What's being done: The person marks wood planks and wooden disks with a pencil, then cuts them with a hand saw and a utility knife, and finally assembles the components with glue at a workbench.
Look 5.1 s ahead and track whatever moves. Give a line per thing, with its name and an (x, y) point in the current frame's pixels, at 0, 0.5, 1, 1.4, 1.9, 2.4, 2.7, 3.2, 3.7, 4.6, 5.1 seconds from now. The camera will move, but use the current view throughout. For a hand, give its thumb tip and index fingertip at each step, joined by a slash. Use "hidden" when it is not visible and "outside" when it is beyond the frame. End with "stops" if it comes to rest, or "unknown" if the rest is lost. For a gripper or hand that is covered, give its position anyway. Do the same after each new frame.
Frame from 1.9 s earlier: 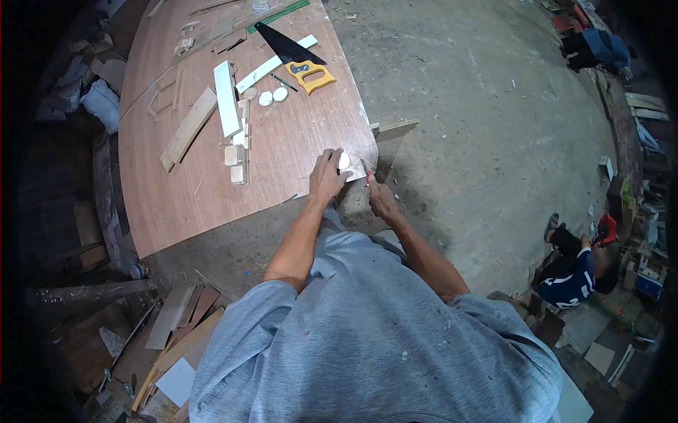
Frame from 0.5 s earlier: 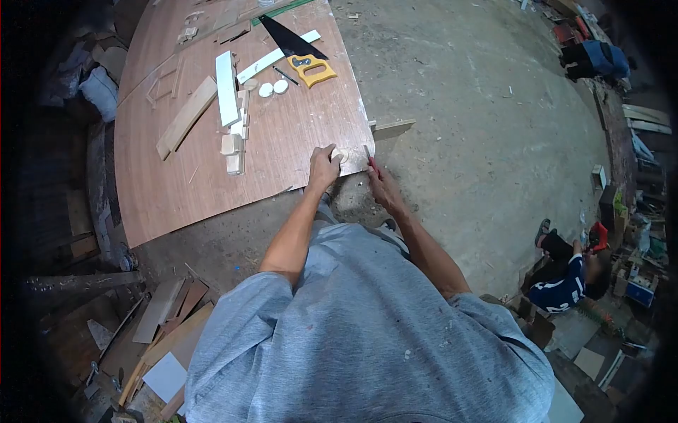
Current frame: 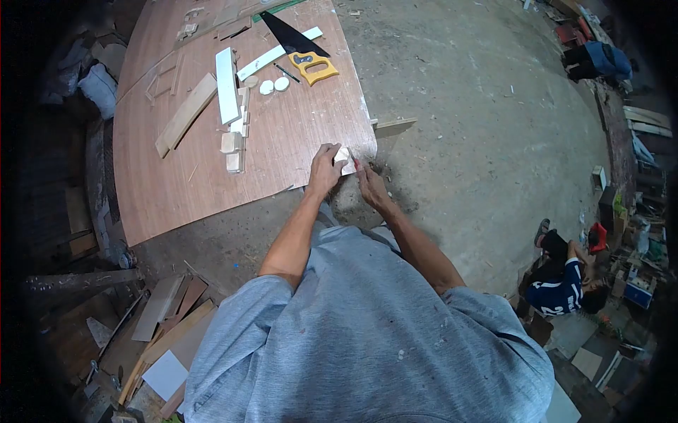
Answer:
right hand: (359, 166)/(356, 170) (356, 165)/(357, 173) (360, 175)/(358, 187) (359, 166)/(357, 175) (357, 169)/(356, 177) (362, 171)/(359, 184) (355, 169)/(353, 180) (357, 172)/(354, 185) (356, 168)/(355, 180) stops

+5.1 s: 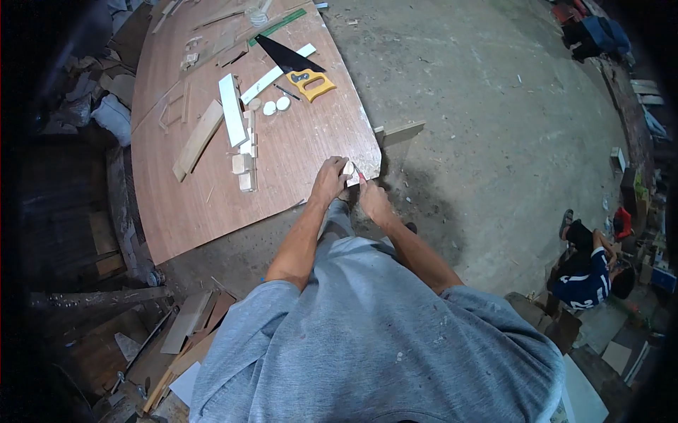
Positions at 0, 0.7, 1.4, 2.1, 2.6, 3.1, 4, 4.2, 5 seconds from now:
red utility knife: (361, 177) (363, 181) (357, 180) (357, 176) (366, 188) (361, 161) (362, 177) stops
left hand: (349, 176)/(346, 159) (351, 179)/(346, 162) (349, 175)/(344, 159) (344, 180)/(343, 163) (341, 171)/(337, 157) (334, 162)/(348, 164) (348, 176)/(343, 164) (347, 173)/(341, 164) (352, 172)/(344, 167)
right hand: (362, 180)/(368, 188) (366, 183)/(366, 194) (360, 179)/(365, 187) (360, 178)/(361, 189) (369, 192)/(375, 197) (348, 173)/(352, 165) (362, 179)/(367, 188) (365, 179)/(367, 191) (362, 184)/(367, 193)

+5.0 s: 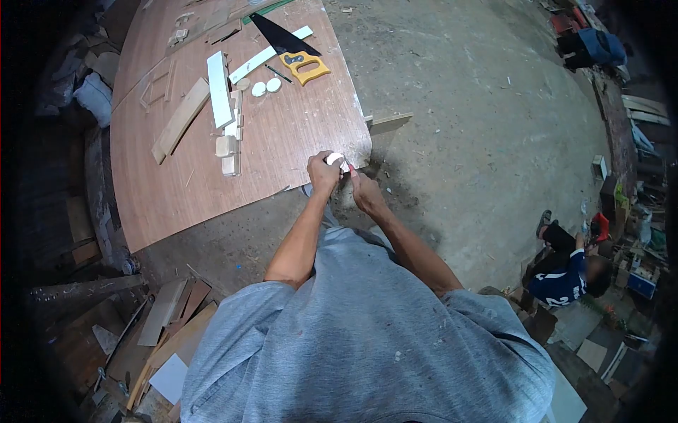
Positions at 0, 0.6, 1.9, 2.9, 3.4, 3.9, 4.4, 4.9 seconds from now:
right hand: (352, 173)/(355, 182) (363, 170)/(360, 188) (361, 160)/(360, 176) (354, 168)/(356, 175) (352, 163)/(356, 175) (354, 162)/(354, 171) (353, 164)/(355, 173) (358, 161)/(359, 177)

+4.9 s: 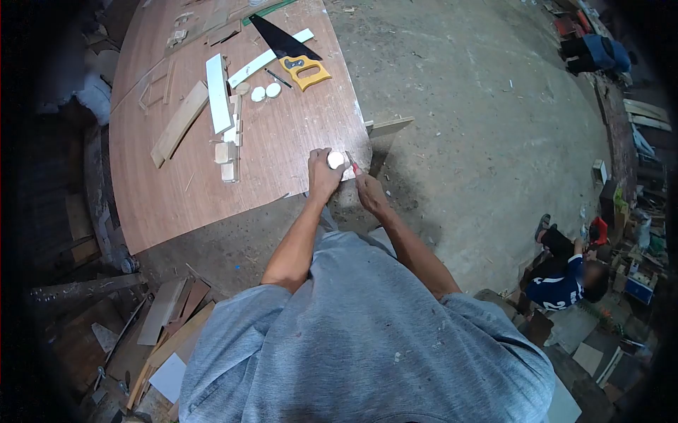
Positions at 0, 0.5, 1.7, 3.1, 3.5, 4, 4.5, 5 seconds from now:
red utility knife: (355, 167) (351, 168) (351, 168) (358, 166) (371, 158) (364, 143) (319, 132) (339, 134)
pale wooden disk: (336, 160) (334, 158) (335, 158) (336, 159) (337, 152) (331, 152) (297, 144) hidden
left hand: (342, 164)/(330, 151) (339, 158)/(326, 151) (336, 160)/(332, 155) (336, 160)/(331, 146) (335, 156)/(338, 140) (319, 150)/(331, 137) (302, 146)/(306, 135) (265, 109)/(256, 97)
right hand: (358, 170)/(359, 185) (354, 171)/(356, 178) (350, 167)/(354, 174) (362, 168)/(362, 186) (374, 162)/(369, 179) (351, 149)/(350, 148) (305, 145)/(309, 138) (326, 142)/(333, 142)

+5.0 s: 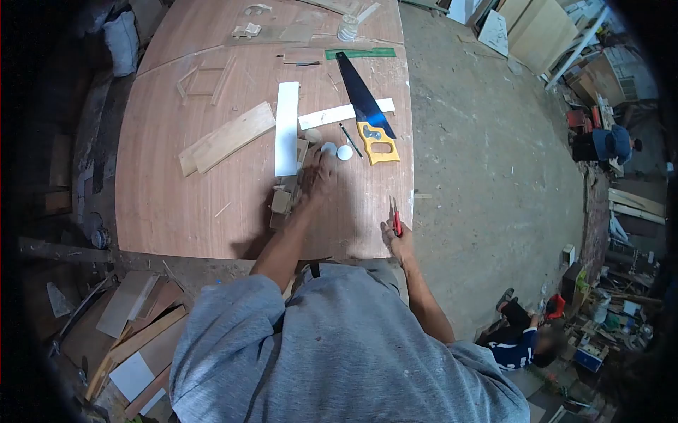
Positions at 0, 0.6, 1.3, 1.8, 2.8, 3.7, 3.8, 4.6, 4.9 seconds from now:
red utility knife: (396, 221) (420, 202) (437, 191) (435, 206) (393, 213) (368, 191) (361, 188) (370, 176) (367, 181)
pale wooden disk: hidden hidden (413, 196) (415, 215) (359, 236) (335, 239) (340, 246) (356, 188) (356, 188)
pale wooden disk: (344, 152) (371, 167) (410, 190) (411, 208) hidden (330, 169) (330, 169) (330, 169) (324, 173)
left hand: (334, 171)/(327, 153) (348, 154)/(351, 149) (426, 203)/(420, 187) (421, 214)/(417, 211) (364, 222)/(369, 220) (341, 235)/(333, 231) (343, 242)/(336, 239) (358, 201)/(341, 196) (345, 171)/(329, 159)
right hand: (384, 225)/(387, 225) (409, 208)/(412, 207) (423, 213)/(423, 188) (420, 231)/(421, 207) (380, 226)/(385, 215) (371, 205)/(374, 190) (365, 204)/(366, 184) (380, 188)/(374, 166) (403, 180)/(402, 163)

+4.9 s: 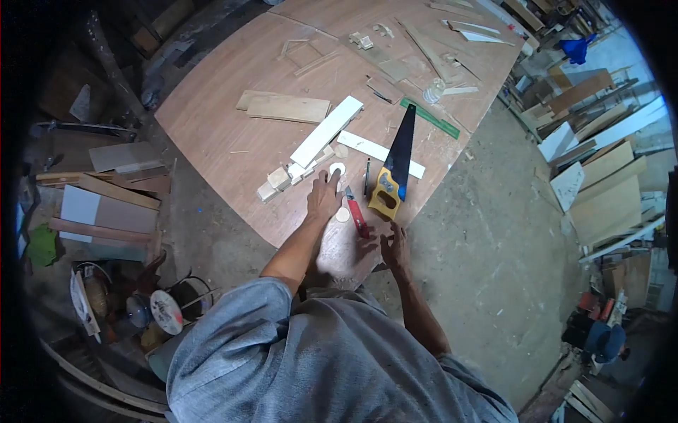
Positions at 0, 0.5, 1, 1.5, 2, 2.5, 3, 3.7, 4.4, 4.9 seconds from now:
pale wooden disk: (328, 184) (318, 183) (292, 219) (263, 230) (255, 186) (258, 185) (263, 180) hidden hidden hidden
pale wooden disk: (337, 169) (337, 169) (331, 178) (286, 202) (286, 201) (284, 201) (285, 202) hidden hidden hidden
tan wooden disk: (340, 151) (340, 151) (340, 151) (340, 151) (340, 151) (340, 151) (340, 151) (341, 149) (332, 163) (330, 164)
left hand: (342, 193)/(337, 175) (329, 187)/(324, 173) (301, 220)/(288, 211) (271, 228)/(258, 223) (253, 192)/(255, 177) (259, 183)/(264, 180) (272, 205)/(265, 174) (275, 204)/(265, 176) stops
right hand: (382, 236)/(392, 222) (371, 213)/(377, 203) (323, 186)/(328, 172) (276, 211)/(285, 198) (271, 206)/(280, 193) (271, 202)/(284, 192) (277, 204)/(287, 190) (341, 163)/(339, 143) (321, 167)/(333, 157) (317, 168)/(332, 157)

